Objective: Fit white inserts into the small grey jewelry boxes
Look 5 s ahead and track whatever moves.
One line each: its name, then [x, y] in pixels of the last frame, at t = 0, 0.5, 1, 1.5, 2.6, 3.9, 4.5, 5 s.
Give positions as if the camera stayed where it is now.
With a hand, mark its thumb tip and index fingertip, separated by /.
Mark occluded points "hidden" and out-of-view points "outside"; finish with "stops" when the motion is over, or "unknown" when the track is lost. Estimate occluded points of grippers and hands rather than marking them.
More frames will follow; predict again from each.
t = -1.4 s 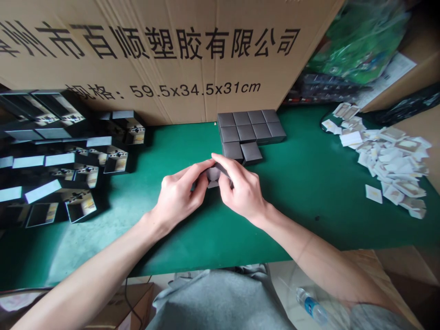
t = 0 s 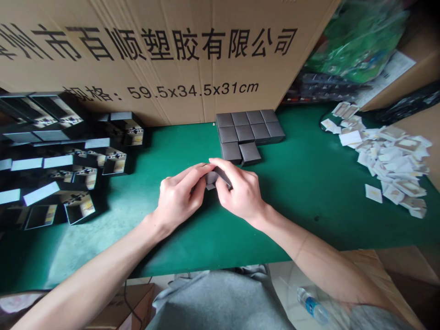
small grey hinged jewelry box: [216, 177] [217, 177] [217, 176] [217, 175] [216, 177] [191, 149] [198, 149] [210, 152]
white padded box insert: [211, 180] [212, 179] [212, 179] [213, 178] [213, 180] [211, 178] [210, 184] [220, 169]
left hand: [200, 177]/[213, 168] [200, 177]/[211, 161] [201, 177]/[211, 171] [203, 179]/[212, 170] [203, 178]/[216, 168] [171, 140]/[186, 136] [179, 142]/[194, 140] [201, 160]/[199, 140]
right hand: [221, 175]/[209, 161] [220, 175]/[210, 154] [222, 174]/[211, 157] [223, 173]/[211, 158] [225, 174]/[205, 157] [217, 183]/[211, 180] [212, 191]/[206, 183] [222, 174]/[218, 166]

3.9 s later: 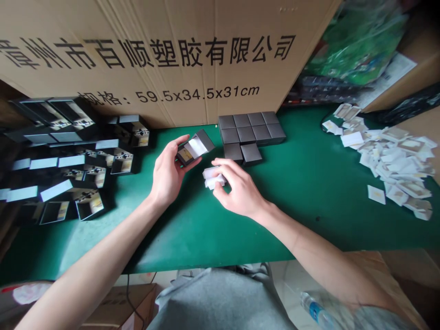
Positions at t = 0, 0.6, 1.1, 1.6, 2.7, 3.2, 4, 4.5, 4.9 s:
small grey hinged jewelry box: [195, 149] [201, 149] [213, 152] [217, 154] [219, 155] [221, 159] [219, 159] [218, 164] [218, 164]
white padded box insert: [213, 177] [213, 184] [222, 168] [219, 166] [213, 162] [211, 165] stops
left hand: [176, 141]/[189, 137] [183, 143]/[197, 141] [204, 160]/[202, 141] [211, 170]/[210, 143] [204, 160]/[209, 148] [206, 160]/[213, 151] [208, 167]/[213, 150] [205, 168]/[215, 155] [205, 168]/[214, 155]
right hand: [219, 182]/[213, 179] [214, 190]/[209, 182] [224, 174]/[220, 166] [219, 174]/[218, 165] [221, 175]/[213, 168] [224, 175]/[208, 166] [231, 174]/[208, 161] [225, 173]/[210, 168] [223, 173]/[215, 170]

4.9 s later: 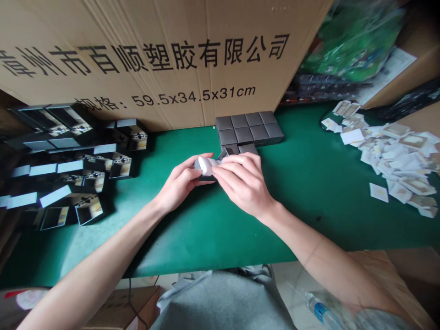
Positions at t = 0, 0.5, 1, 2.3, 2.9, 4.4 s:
small grey hinged jewelry box: [216, 166] [216, 165] [219, 166] [211, 160] [214, 166] [210, 158]
left hand: [202, 170]/[212, 156] [204, 169]/[211, 157] [206, 171]/[211, 158] [194, 156]/[197, 152] [199, 162]/[208, 150] [216, 183]/[209, 153]
right hand: [220, 175]/[212, 172] [219, 174]/[212, 166] [219, 174]/[217, 176] [224, 169]/[228, 153] [208, 172]/[211, 170] [212, 173]/[216, 165]

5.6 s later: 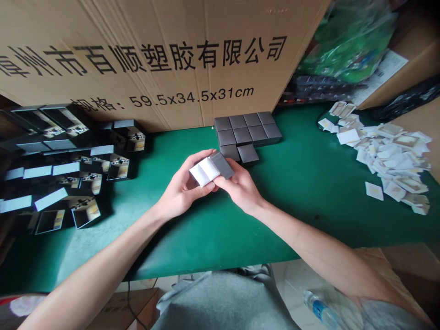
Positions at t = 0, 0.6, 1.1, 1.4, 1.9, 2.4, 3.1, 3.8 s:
white padded box insert: [204, 171] [204, 171] [203, 170] [203, 170] [203, 167] [203, 169] [210, 174] [207, 181]
left hand: [216, 187]/[213, 152] [216, 187]/[213, 150] [216, 188]/[212, 150] [215, 186]/[212, 150] [213, 184]/[210, 152] [216, 187]/[212, 152] [215, 194]/[213, 166] [212, 195]/[207, 184]
right hand: [213, 179]/[212, 167] [210, 174]/[211, 164] [210, 175]/[210, 164] [212, 174]/[208, 163] [211, 177]/[209, 171] [212, 178]/[209, 167] [218, 176]/[215, 170] [215, 182]/[215, 179]

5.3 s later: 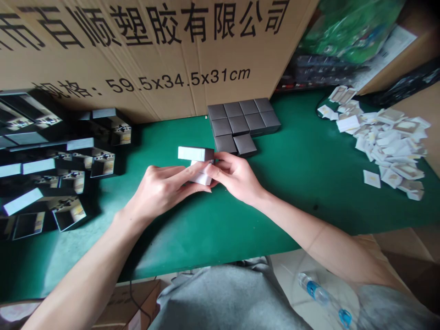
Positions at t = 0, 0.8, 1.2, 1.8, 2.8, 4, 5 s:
small grey hinged jewelry box: [199, 164] [197, 161] [198, 161] [198, 158] [200, 153] [204, 150] [208, 154]
white padded box insert: [201, 173] [199, 171] [200, 171] [200, 167] [201, 162] [205, 158] [205, 163]
left hand: [204, 190]/[208, 164] [204, 186]/[203, 161] [205, 185]/[204, 163] [205, 184]/[205, 161] [202, 177]/[206, 159] [206, 174]/[205, 148] [206, 176]/[210, 153]
right hand: [206, 169]/[204, 159] [205, 179]/[204, 156] [208, 180]/[204, 157] [202, 181]/[198, 161] [209, 167]/[203, 157] [211, 175]/[207, 146] [213, 175]/[204, 153]

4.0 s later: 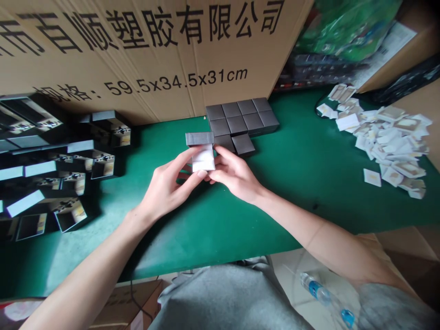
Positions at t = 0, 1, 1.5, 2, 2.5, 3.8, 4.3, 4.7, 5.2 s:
small grey hinged jewelry box: [201, 150] [205, 155] [205, 154] [208, 155] [207, 155] [197, 162] [202, 168] [203, 164] [205, 168]
white padded box insert: [203, 159] [203, 163] [203, 164] [204, 164] [202, 162] [198, 170] [201, 177] [200, 173] [203, 177]
left hand: [204, 175]/[202, 148] [204, 177]/[208, 153] [203, 178]/[207, 154] [198, 170]/[183, 167] [201, 171]/[186, 178] [197, 163]/[186, 175] unknown
right hand: [209, 175]/[205, 147] [211, 176]/[203, 154] [206, 165]/[200, 160] [207, 164]/[201, 156] [203, 176]/[200, 161] [202, 172]/[198, 164] [204, 172]/[198, 165] [205, 168]/[198, 161] [206, 170]/[199, 167]

